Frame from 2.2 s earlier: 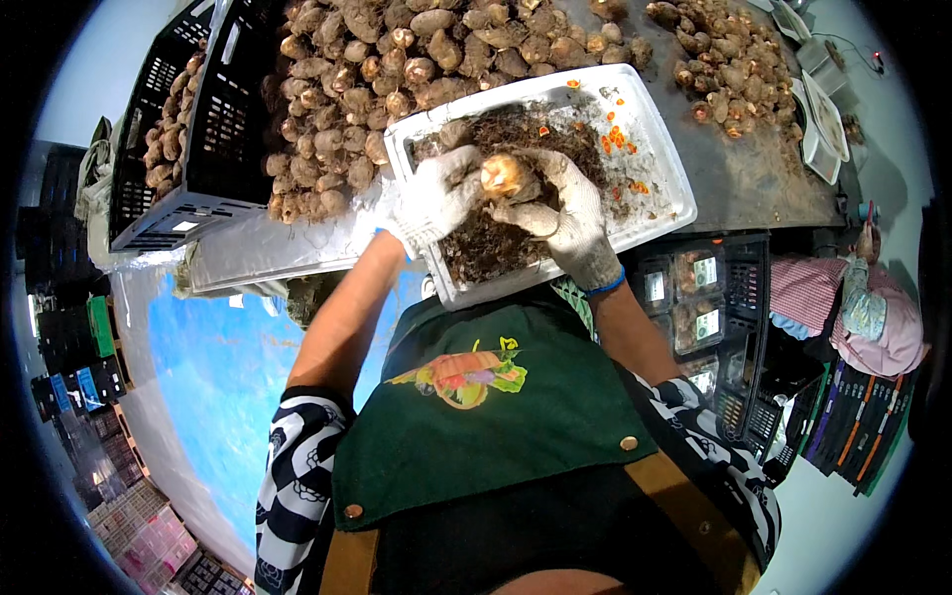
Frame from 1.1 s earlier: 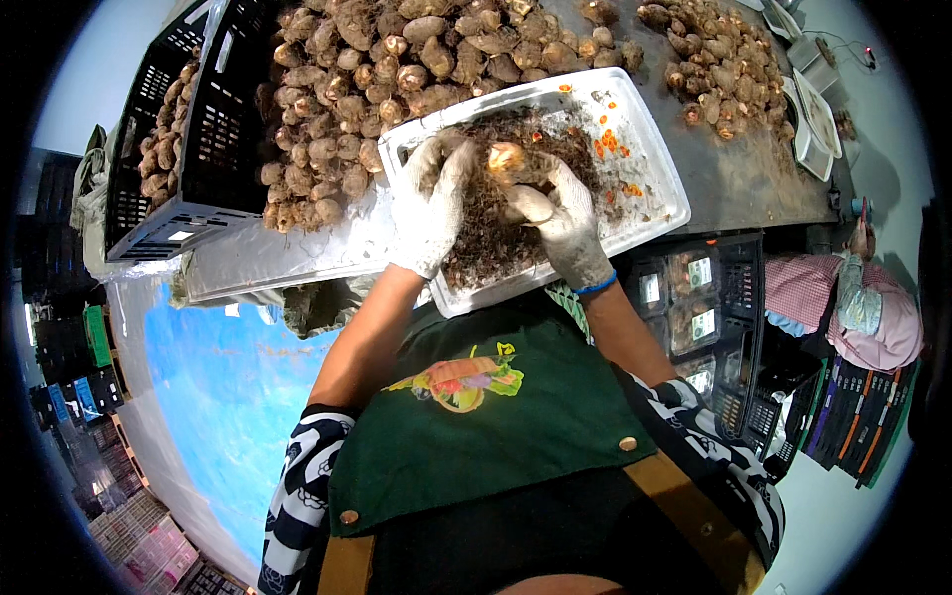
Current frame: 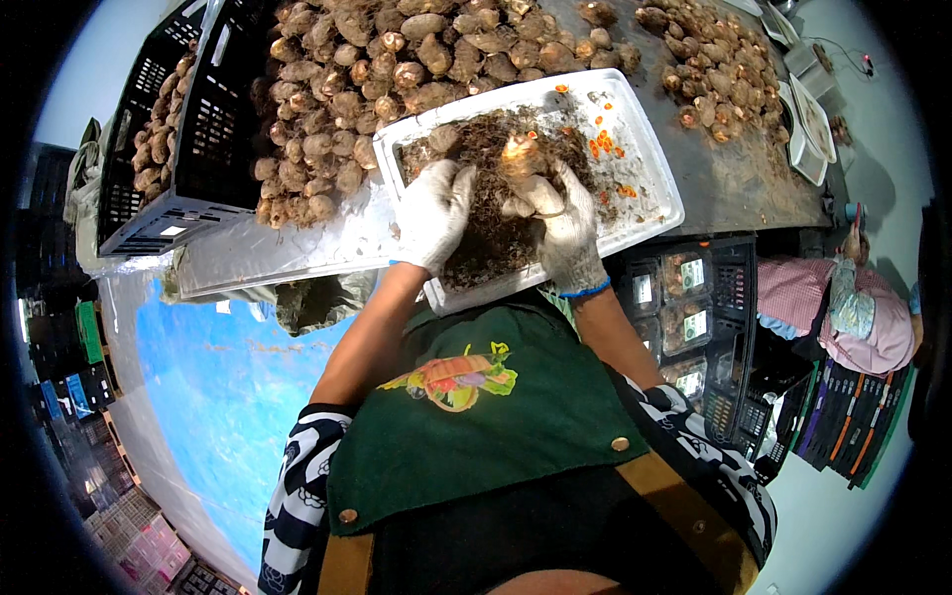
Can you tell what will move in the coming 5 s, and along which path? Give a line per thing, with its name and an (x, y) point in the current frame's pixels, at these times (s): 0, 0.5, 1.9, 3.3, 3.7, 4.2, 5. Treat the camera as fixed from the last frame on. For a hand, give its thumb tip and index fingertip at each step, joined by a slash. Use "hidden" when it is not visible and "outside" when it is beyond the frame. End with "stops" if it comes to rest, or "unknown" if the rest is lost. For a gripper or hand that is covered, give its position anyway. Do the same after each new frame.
brown taro with a pale orange tip: (522, 158) (488, 185) (507, 159) (526, 160) (527, 175) (513, 169) (513, 176)
left hand: (472, 170)/(464, 172) (475, 165)/(490, 155) (442, 147)/(458, 146) (494, 150)/(498, 135) (520, 182)/(517, 148) (471, 153)/(478, 133) (488, 145)/(501, 141)
right hand: (536, 178)/(520, 161) (493, 182)/(516, 187) (530, 164)/(506, 151) (522, 179)/(527, 150) (533, 168)/(519, 155) (516, 193)/(532, 151) (504, 193)/(527, 148)

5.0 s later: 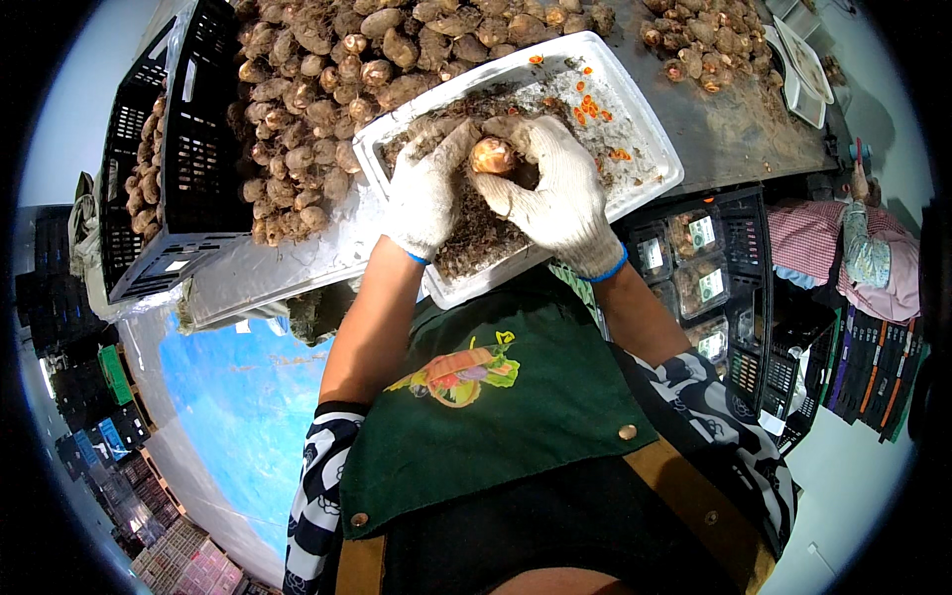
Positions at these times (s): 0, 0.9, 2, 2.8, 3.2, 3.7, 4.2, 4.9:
brown taro with a pale orange tip: (492, 158) (483, 166) (490, 179) (477, 173) (467, 168) (456, 154) (486, 155) (517, 142)
left hand: (463, 131)/(477, 124) (453, 198)/(464, 144) (473, 209)/(473, 144) (472, 205)/(460, 143) (454, 196)/(446, 139) (449, 184)/(423, 133) (492, 195)/(416, 118) (492, 148)/(489, 118)
right hand: (484, 177)/(501, 127) (508, 153)/(500, 136) (533, 109)/(527, 125) (496, 165)/(510, 151) (499, 163)/(509, 140) (480, 148)/(492, 137) (496, 176)/(493, 131) (520, 169)/(532, 115)

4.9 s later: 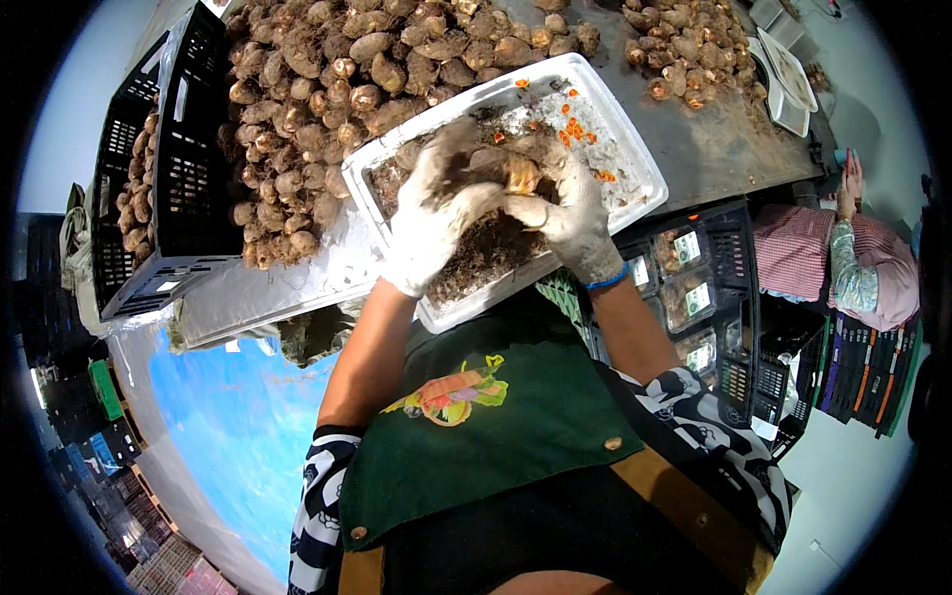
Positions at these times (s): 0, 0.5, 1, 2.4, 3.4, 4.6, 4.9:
brown taro with a pale orange tip: (503, 171) (524, 170) (650, 96) hidden hidden hidden hidden
large oblong hairy taro: hidden hidden hidden (383, 82) (476, 200) (455, 204) (448, 209)
left hand: (478, 177)/(475, 147) (468, 167)/(470, 160) (465, 210)/(465, 194) (387, 211)/(388, 199) (491, 224)/(456, 178) (462, 239)/(435, 185) (465, 239)/(435, 185)
right hand: (506, 198)/(517, 144) (521, 202)/(528, 145) (659, 99)/(643, 94) (396, 75)/(413, 66) (490, 151)/(479, 168) (495, 169)/(480, 174) (480, 202)/(485, 181)

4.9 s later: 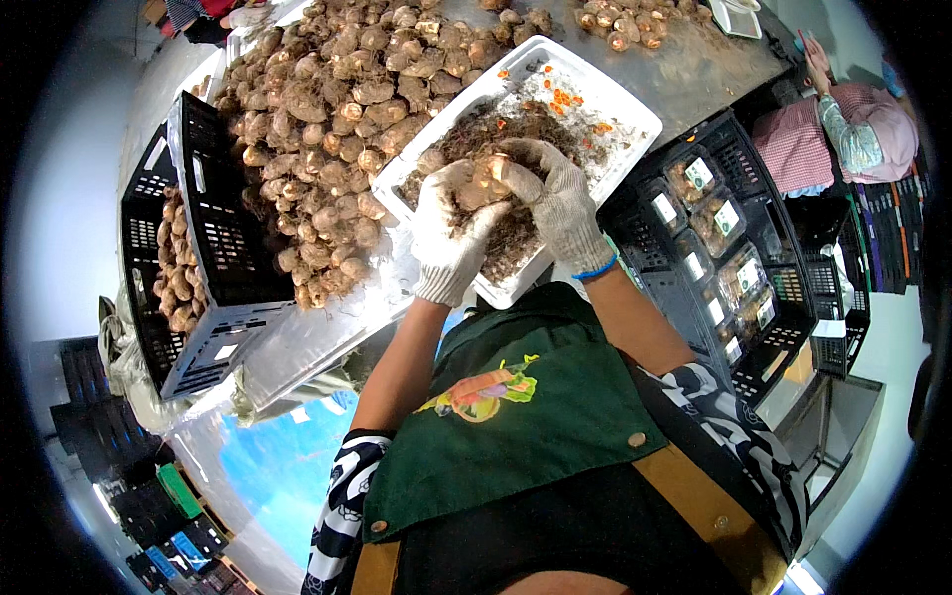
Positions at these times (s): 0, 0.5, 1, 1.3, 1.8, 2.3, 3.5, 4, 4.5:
large oblong hairy taro: (480, 183) (474, 169) (513, 165) (518, 162) (524, 152) (522, 145) (522, 154) (508, 166) (505, 160)
left hand: (503, 204)/(462, 168) (475, 193)/(452, 160) (506, 170)/(498, 137) (499, 164)/(489, 138) (488, 182)/(486, 185) (453, 165)/(454, 172) (452, 155)/(453, 148) stops
right hand: (506, 165)/(503, 152) (517, 160)/(510, 156) (502, 193)/(521, 141) (507, 188)/(527, 139) (513, 177)/(534, 131) (512, 184)/(520, 140) (546, 137)/(518, 129) (526, 161)/(514, 132) (532, 166)/(522, 125)

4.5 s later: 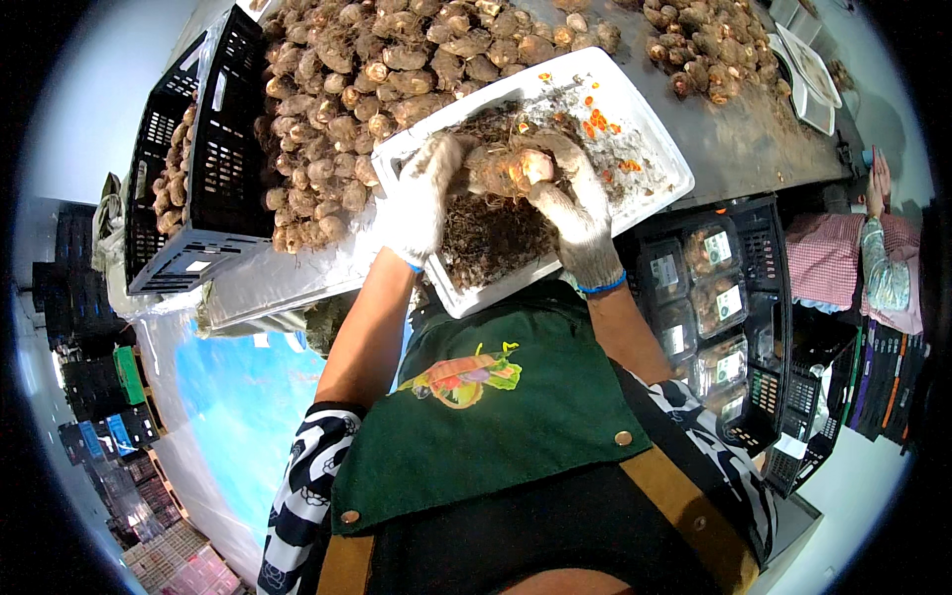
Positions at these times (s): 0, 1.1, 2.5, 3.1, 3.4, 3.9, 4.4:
large oblong hairy taro: (506, 170) (503, 184) (534, 157) (501, 151) (499, 158) (522, 141) (694, 46)
left hand: (456, 148)/(462, 138) (474, 141)/(480, 141) (483, 160)/(496, 169) (470, 140)/(478, 126) (450, 137)/(465, 135) (470, 166)/(462, 146) (487, 206)/(484, 189)
right hand: (529, 186)/(535, 139) (519, 197)/(525, 158) (545, 171)/(551, 141) (555, 166)/(545, 153) (512, 181)/(522, 131) (537, 158)/(539, 129) (713, 39)/(700, 30)

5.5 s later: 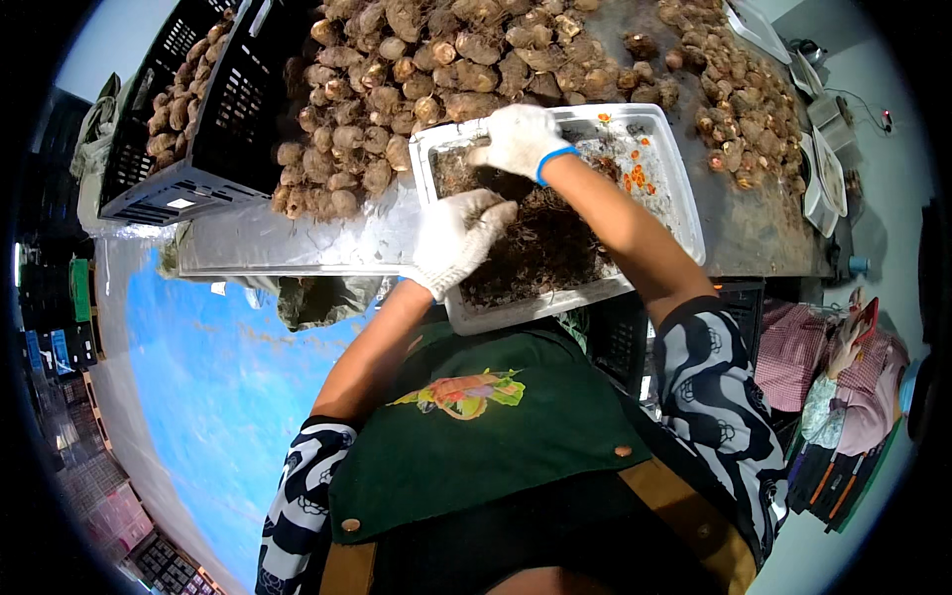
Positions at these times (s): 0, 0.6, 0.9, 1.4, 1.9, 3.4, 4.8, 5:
round brown hairy taro: (482, 153) (597, 183) (612, 214) (570, 226) (566, 217) (603, 227) (573, 235) (563, 224)
left hand: (505, 210)/(496, 211) (558, 199)/(545, 144) (564, 199)/(572, 166) (510, 163)/(530, 175) (521, 171)/(526, 160) (523, 173)/(524, 173) (538, 187)/(554, 186) (517, 154)/(550, 160)
right hand: (469, 153)/(506, 144) (602, 172)/(570, 151) (605, 210)/(570, 179) (544, 208)/(523, 201) (547, 211)/(527, 195) (570, 241)/(582, 187) (553, 226)/(546, 198) (561, 214)/(548, 188)

